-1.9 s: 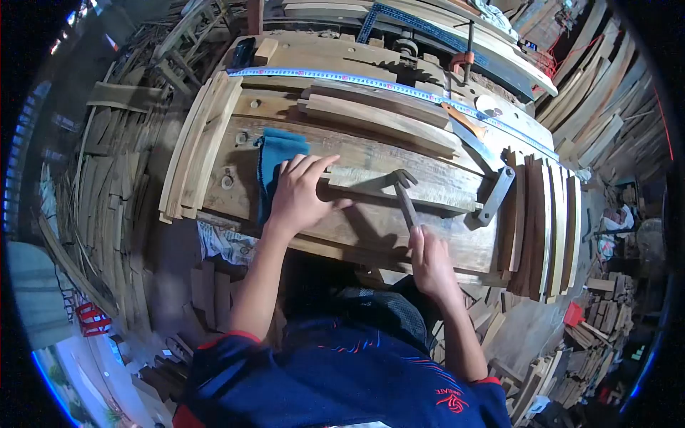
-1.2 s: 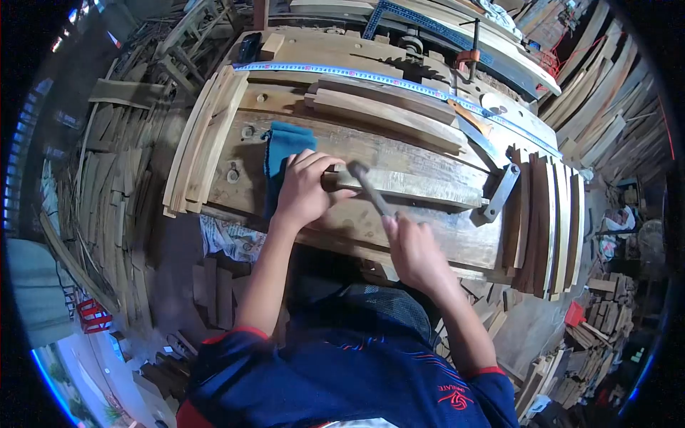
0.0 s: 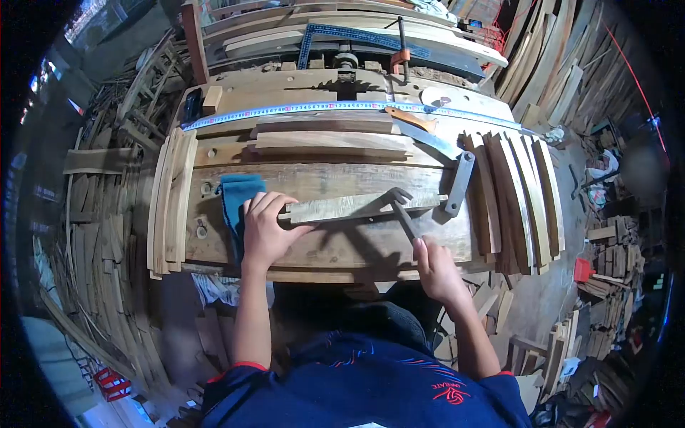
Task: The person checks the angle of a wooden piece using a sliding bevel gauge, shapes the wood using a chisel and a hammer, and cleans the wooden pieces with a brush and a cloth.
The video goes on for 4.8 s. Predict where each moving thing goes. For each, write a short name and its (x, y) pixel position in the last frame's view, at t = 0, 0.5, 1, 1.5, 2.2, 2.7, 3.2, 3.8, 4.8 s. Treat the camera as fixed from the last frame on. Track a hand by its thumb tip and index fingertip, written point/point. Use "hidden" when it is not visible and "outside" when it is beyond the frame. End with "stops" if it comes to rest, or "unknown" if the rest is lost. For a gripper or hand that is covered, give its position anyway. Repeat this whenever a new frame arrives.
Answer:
claw hammer: (409, 225) (432, 219) (440, 221) (439, 228) (413, 238) (379, 243) (323, 255) (368, 250) (441, 248)
left hand: (309, 225)/(294, 207) (310, 225)/(295, 205) (314, 224)/(298, 205) (310, 232)/(304, 204) (309, 229)/(304, 201) (307, 228)/(298, 189) (307, 229)/(294, 183) (315, 226)/(301, 204) (308, 233)/(306, 208)
right hand: (420, 242)/(422, 258) (439, 236)/(438, 253) (447, 237)/(439, 256) (448, 244)/(442, 260) (420, 253)/(413, 276) (386, 259)/(383, 273) (331, 267)/(339, 289) (379, 262)/(378, 288) (450, 256)/(432, 278)

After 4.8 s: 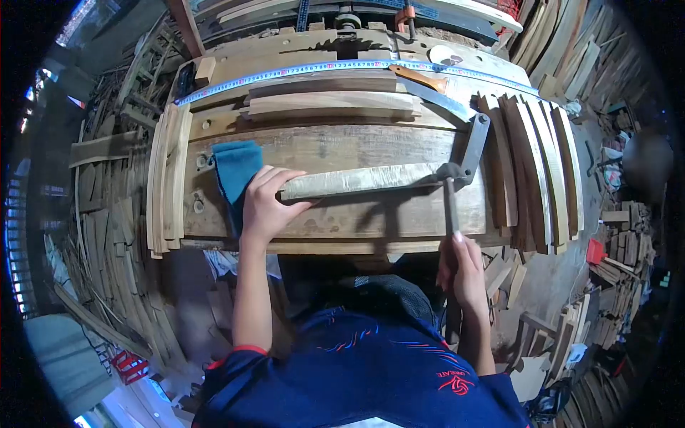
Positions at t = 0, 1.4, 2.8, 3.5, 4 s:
claw hammer: (452, 218) (325, 218) (464, 211) (393, 217) (337, 221)
left hand: (306, 201)/(302, 174) (307, 201)/(293, 159) (315, 205)/(303, 179) (311, 203)/(298, 182) (311, 202)/(298, 181)
right hand: (461, 228)/(441, 252) (337, 233)/(347, 270) (473, 224)/(453, 252) (400, 232)/(394, 265) (348, 234)/(358, 270)

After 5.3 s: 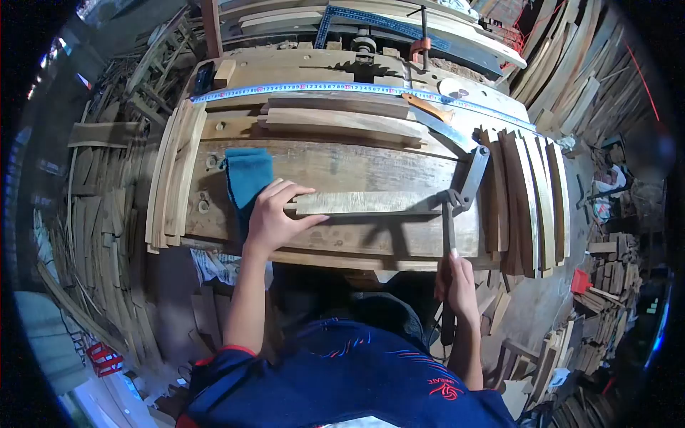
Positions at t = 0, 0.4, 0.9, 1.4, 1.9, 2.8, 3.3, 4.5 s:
claw hammer: (449, 235) (442, 239) (379, 241) (343, 240) (399, 227) (395, 228) (406, 254) (343, 241)
left hand: (324, 216)/(311, 193) (324, 216)/(309, 195) (323, 216)/(308, 193) (322, 219)/(297, 154) (315, 212)/(314, 186) (376, 264)/(370, 281) (387, 287)/(374, 291) (329, 283)/(328, 290)
right hand: (454, 249)/(439, 274) (449, 253)/(433, 282) (388, 257)/(390, 287) (354, 256)/(363, 285) (407, 237)/(397, 271) (443, 238)/(465, 207) (434, 226)/(463, 188) (428, 222)/(452, 195)

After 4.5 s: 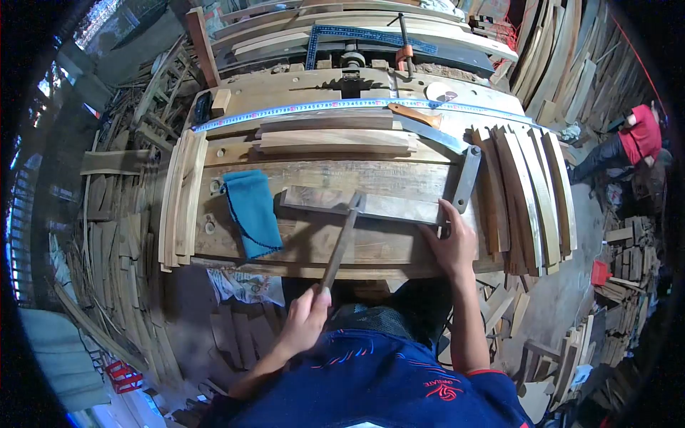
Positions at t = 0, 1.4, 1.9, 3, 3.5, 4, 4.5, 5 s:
claw hammer: (338, 253) (300, 226) (296, 222) (369, 216) (385, 218) (373, 214) (300, 212) (304, 216)
wooden piece with tenon ends: (366, 205) (354, 173) (353, 173) (360, 174) (365, 174) (363, 174) (352, 183) (353, 173)
left hand: (326, 293)/(327, 300) (299, 259)/(309, 270) (294, 256)/(305, 269) (359, 258)/(356, 268) (373, 255)/(373, 272) (363, 256)/(365, 267) (303, 252)/(311, 258) (302, 258)/(314, 266)
right hand: (423, 229)/(443, 199) (388, 186)/(402, 159) (389, 189)/(402, 160) (430, 169)/(424, 158) (439, 172)/(435, 158) (432, 169)/(433, 157) (393, 193)/(408, 176) (394, 189)/(413, 161)

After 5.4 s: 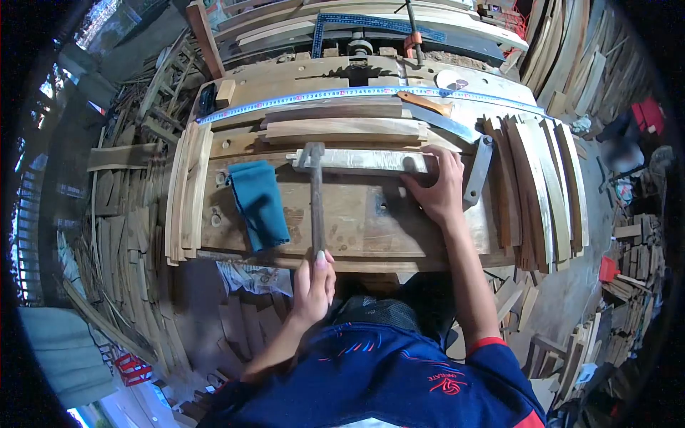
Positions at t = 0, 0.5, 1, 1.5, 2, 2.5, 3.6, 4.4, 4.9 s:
claw hammer: (318, 212) (353, 207) (384, 206) (411, 211) (409, 208) (403, 202) (313, 213) (307, 215) (353, 212)
wooden piece with tenon ends: (365, 162) (363, 162) (365, 161) (364, 162) (367, 163) (366, 163) (363, 165) (352, 173) (355, 173)
left hand: (318, 255)/(332, 263) (347, 248)/(355, 269) (376, 247)/(378, 269) (397, 254)/(397, 274) (396, 250)/(396, 267) (392, 243)/(390, 260) (312, 251)/(321, 268) (308, 257)/(320, 270) (342, 252)/(349, 271)
right hand: (408, 177)/(425, 149) (435, 156)/(436, 145) (443, 155)/(437, 150) (447, 160)/(443, 145) (457, 155)/(459, 139) (455, 158)/(461, 140) (416, 163)/(430, 149) (402, 185)/(419, 157) (404, 185)/(421, 152)

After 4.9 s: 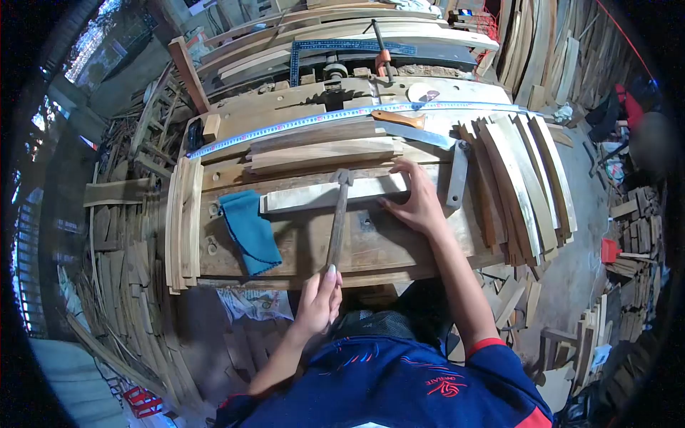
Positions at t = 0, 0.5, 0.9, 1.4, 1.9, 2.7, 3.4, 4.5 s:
claw hammer: (337, 230) (368, 224) (360, 228) (323, 225) (317, 226) (356, 223) (368, 221) (222, 174)
wooden piece with tenon ends: (336, 194) (336, 192) (336, 192) (335, 191) (337, 191) (339, 190) (339, 191) (351, 197)
left hand: (331, 269)/(339, 286) (356, 260)/(362, 278) (351, 266)/(359, 284) (319, 261)/(332, 277) (314, 264)/(325, 279) (347, 262)/(355, 279) (360, 258)/(364, 276) (226, 197)/(217, 194)
right hand: (383, 200)/(396, 166) (387, 197)/(409, 144) (387, 201)/(408, 144) (387, 197)/(394, 172) (387, 194)/(399, 168) (385, 195)/(400, 165) (386, 195)/(413, 145) (370, 188)/(378, 173)

